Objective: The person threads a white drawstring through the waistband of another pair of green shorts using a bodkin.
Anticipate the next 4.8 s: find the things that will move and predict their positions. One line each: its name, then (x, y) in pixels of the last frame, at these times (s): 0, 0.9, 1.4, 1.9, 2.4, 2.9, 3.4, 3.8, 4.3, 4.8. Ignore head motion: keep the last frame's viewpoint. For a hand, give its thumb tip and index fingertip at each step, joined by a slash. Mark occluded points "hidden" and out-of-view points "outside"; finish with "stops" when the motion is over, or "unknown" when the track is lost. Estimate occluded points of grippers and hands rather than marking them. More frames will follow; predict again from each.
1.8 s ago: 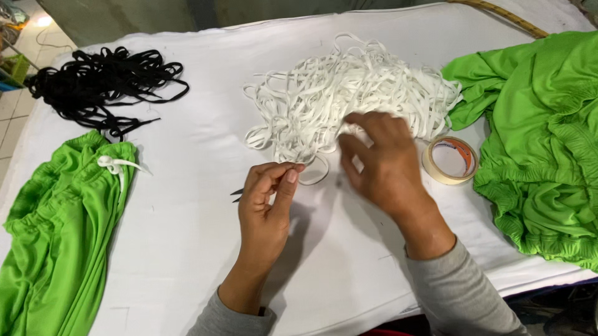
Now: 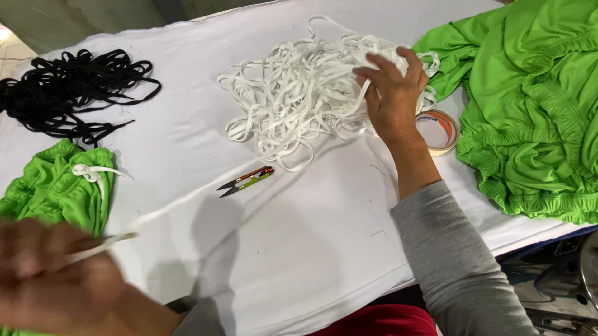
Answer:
white drawstring: hidden (320, 213) (234, 241) (262, 271) (341, 248) (344, 276) (347, 288) (359, 282) (353, 277) (341, 286)
roll of masking tape: (435, 132) (435, 132) (435, 132) (435, 132) (435, 132) (435, 132) (435, 132) (435, 132) (421, 157) (334, 198)
right hand: (373, 85)/(359, 74) (304, 200)/(287, 200) (355, 130)/(343, 112) (376, 110)/(367, 92) (343, 277)/(335, 251) outside/(376, 328) (350, 207)/(347, 202) (352, 215)/(347, 207) (411, 177)/(414, 165) (363, 182)/(347, 190)

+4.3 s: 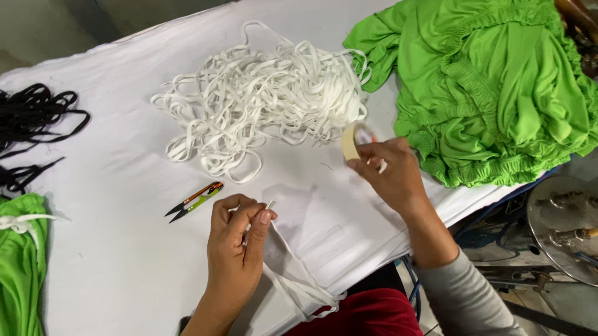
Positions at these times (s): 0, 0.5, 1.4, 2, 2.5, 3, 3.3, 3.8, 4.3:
white drawstring: (299, 283) (287, 295) (276, 309) (270, 305) (271, 319) (273, 326) (274, 328) (277, 327) outside
roll of masking tape: (363, 147) (273, 207) (241, 222) (284, 267) (275, 257) (277, 262) (277, 265) (277, 260) (264, 258)
left hand: (263, 222)/(274, 219) (237, 222)/(253, 229) (248, 244)/(249, 236) (241, 226)/(254, 231) (251, 248)/(253, 262) (254, 257)/(255, 269) (255, 259)/(256, 261) (260, 253)/(247, 283) (254, 249)/(247, 280)
right hand: (353, 169)/(354, 157) (298, 185)/(286, 195) (276, 233)/(275, 230) (292, 239)/(287, 238) (273, 244)/(269, 238) (270, 249)/(270, 234) (270, 245)/(268, 239) (272, 254)/(266, 229) (262, 250)/(255, 249)

